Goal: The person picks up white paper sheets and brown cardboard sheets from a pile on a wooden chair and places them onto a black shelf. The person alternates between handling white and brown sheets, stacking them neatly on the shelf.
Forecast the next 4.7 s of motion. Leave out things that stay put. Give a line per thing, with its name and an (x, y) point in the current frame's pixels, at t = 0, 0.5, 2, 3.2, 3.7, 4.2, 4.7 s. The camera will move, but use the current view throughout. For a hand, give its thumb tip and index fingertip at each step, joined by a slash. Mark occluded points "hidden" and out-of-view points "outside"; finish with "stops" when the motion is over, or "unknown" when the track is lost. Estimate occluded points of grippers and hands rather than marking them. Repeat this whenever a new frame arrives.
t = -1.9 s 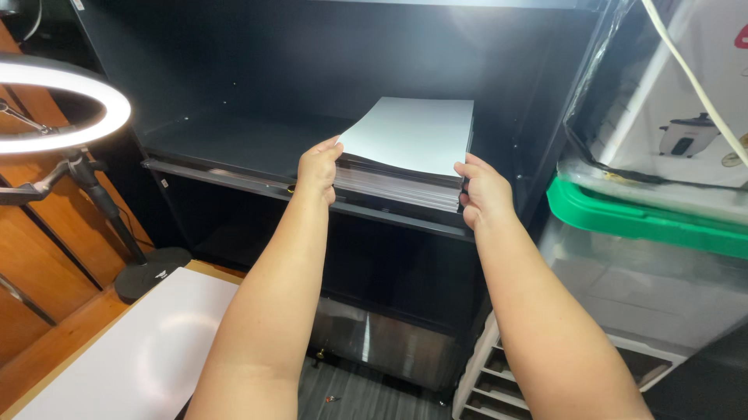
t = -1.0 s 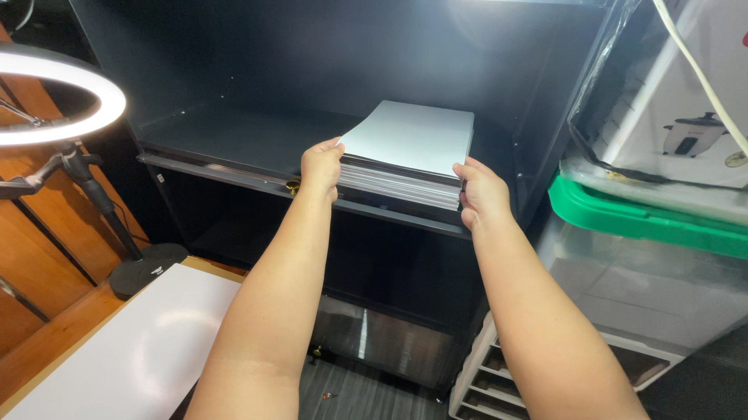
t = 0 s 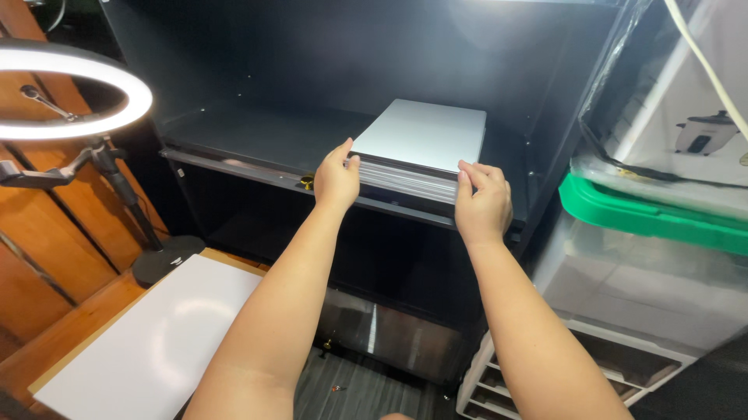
white paper sheet: (424, 134) (401, 140) stops
white paper sheet: (158, 341) (158, 341) (158, 341) (156, 343) (160, 341) (167, 344) (198, 340)
left hand: (355, 160)/(349, 143) (291, 297)/(287, 277) outside/(134, 419) outside outside/(118, 412) outside/(111, 417) outside/(106, 419)
right hand: (463, 175)/(460, 166) (440, 204)/(449, 190) (183, 403)/(183, 372) (153, 415)/outside (157, 418)/outside (178, 417)/(189, 417) (268, 376)/(270, 369)

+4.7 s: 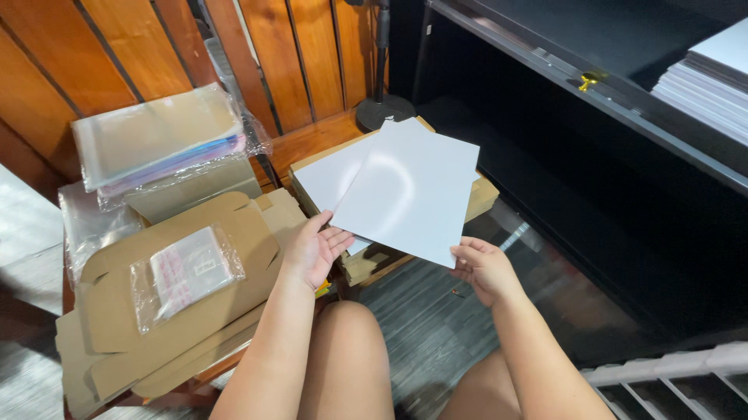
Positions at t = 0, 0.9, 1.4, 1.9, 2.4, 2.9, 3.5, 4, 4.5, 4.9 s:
white paper sheet: (409, 190) (426, 188) (428, 186) (436, 151) (551, 66) outside outside outside outside outside
left hand: (330, 208)/(332, 214) (379, 235)/(363, 221) (385, 233)/(370, 215) (381, 203)/(369, 172) (466, 108)/(459, 74) (694, 17)/(689, 1) outside/(744, 7) (732, 25)/(728, 17) (730, 27)/(725, 22) (739, 26)/(732, 18)
right hand: (451, 250)/(452, 246) (481, 234)/(485, 228) (486, 235)/(490, 222) (498, 212)/(507, 193) (654, 150)/(660, 122) outside outside outside outside outside

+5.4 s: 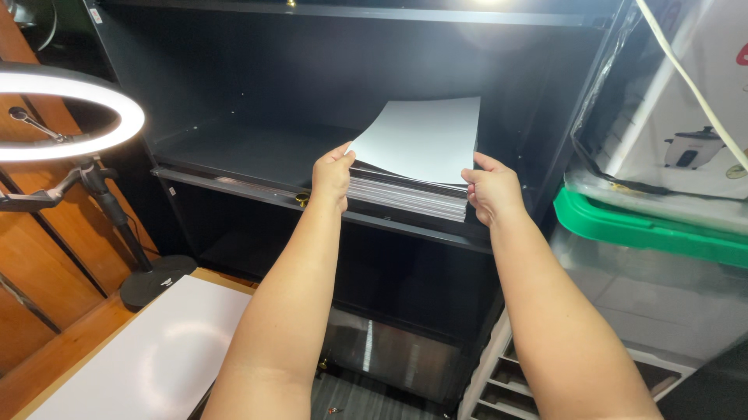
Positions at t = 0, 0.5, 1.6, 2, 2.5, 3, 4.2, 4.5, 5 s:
white paper sheet: (150, 354) (150, 354) (150, 354) (150, 354) (150, 354) (150, 354) (150, 354) (133, 382) (118, 393)
left hand: (355, 151)/(354, 143) (355, 156)/(353, 150) (385, 210)/(385, 170) (388, 241)/(380, 200) (218, 375)/(209, 349) outside outside outside outside
right hand: (462, 173)/(474, 157) (461, 176)/(473, 163) (437, 217)/(442, 183) (439, 221)/(441, 185) (422, 222)/(443, 190) (230, 369)/(224, 355) outside/(177, 402) outside/(179, 399) outside

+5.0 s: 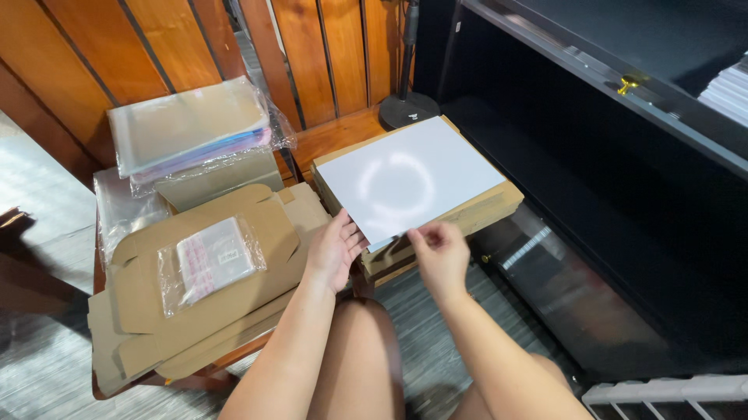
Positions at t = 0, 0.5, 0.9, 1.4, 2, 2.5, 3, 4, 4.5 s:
white paper sheet: (408, 177) (407, 174) (409, 178) (430, 190) (442, 186) (441, 187) (440, 184) (525, 99) outside
left hand: (348, 207)/(358, 212) (351, 200)/(360, 207) (354, 198)/(345, 204) (348, 203)/(336, 204) (373, 223)/(365, 211) (376, 222)/(368, 212) (380, 227)/(370, 210) (415, 144)/(416, 117) (606, 70)/(605, 62)
right hand: (408, 231)/(417, 233) (382, 229)/(385, 240) (393, 236)/(392, 241) (462, 253)/(457, 255) (488, 244)/(493, 242) (484, 245)/(488, 244) (486, 242)/(492, 233) (602, 185)/(613, 149) outside

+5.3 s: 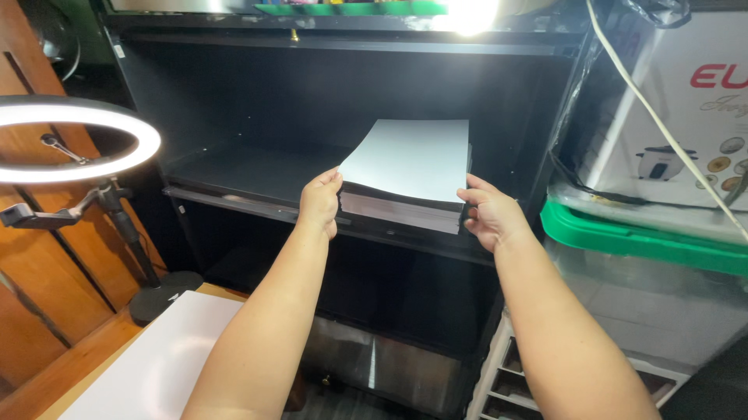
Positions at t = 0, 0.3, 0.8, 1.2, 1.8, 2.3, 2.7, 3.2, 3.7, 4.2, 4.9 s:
left hand: (339, 174)/(342, 167) (344, 169)/(346, 163) (345, 169)/(348, 165) (348, 171)/(351, 168) (350, 179)/(345, 175) (358, 219)/(359, 183) (363, 253)/(350, 217) (192, 413)/(180, 396) outside outside outside
right hand: (454, 192)/(465, 177) (454, 189)/(464, 174) (453, 190)/(463, 176) (454, 190)/(464, 178) (454, 196)/(472, 184) (442, 225)/(445, 198) (434, 238)/(447, 200) (369, 271)/(386, 240) outside/(219, 407) outside/(187, 419) outside/(189, 413)

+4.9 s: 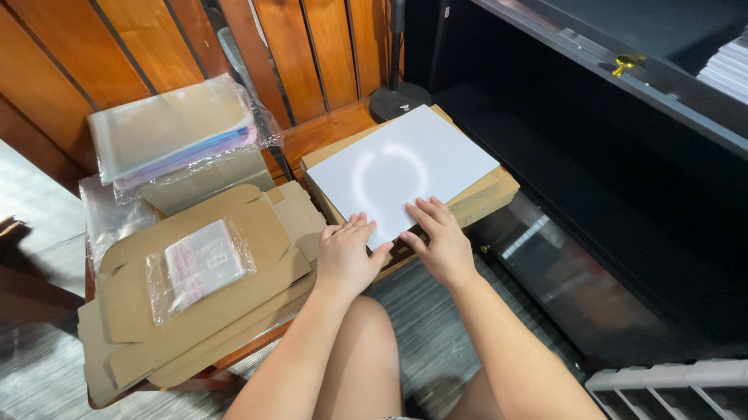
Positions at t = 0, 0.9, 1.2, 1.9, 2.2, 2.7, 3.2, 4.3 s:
left hand: (387, 244)/(374, 224) (390, 245)/(374, 227) (389, 246)/(374, 227) (387, 253)/(371, 222) (387, 248)/(371, 222) (325, 185)/(308, 166) (325, 186)/(311, 167) (357, 199)/(364, 206)
right hand: (401, 235)/(408, 208) (397, 240)/(406, 207) (395, 240)/(405, 208) (395, 240)/(404, 208) (395, 240)/(405, 208) (395, 241)/(405, 209) (394, 240)/(404, 209) (406, 227)/(424, 214)

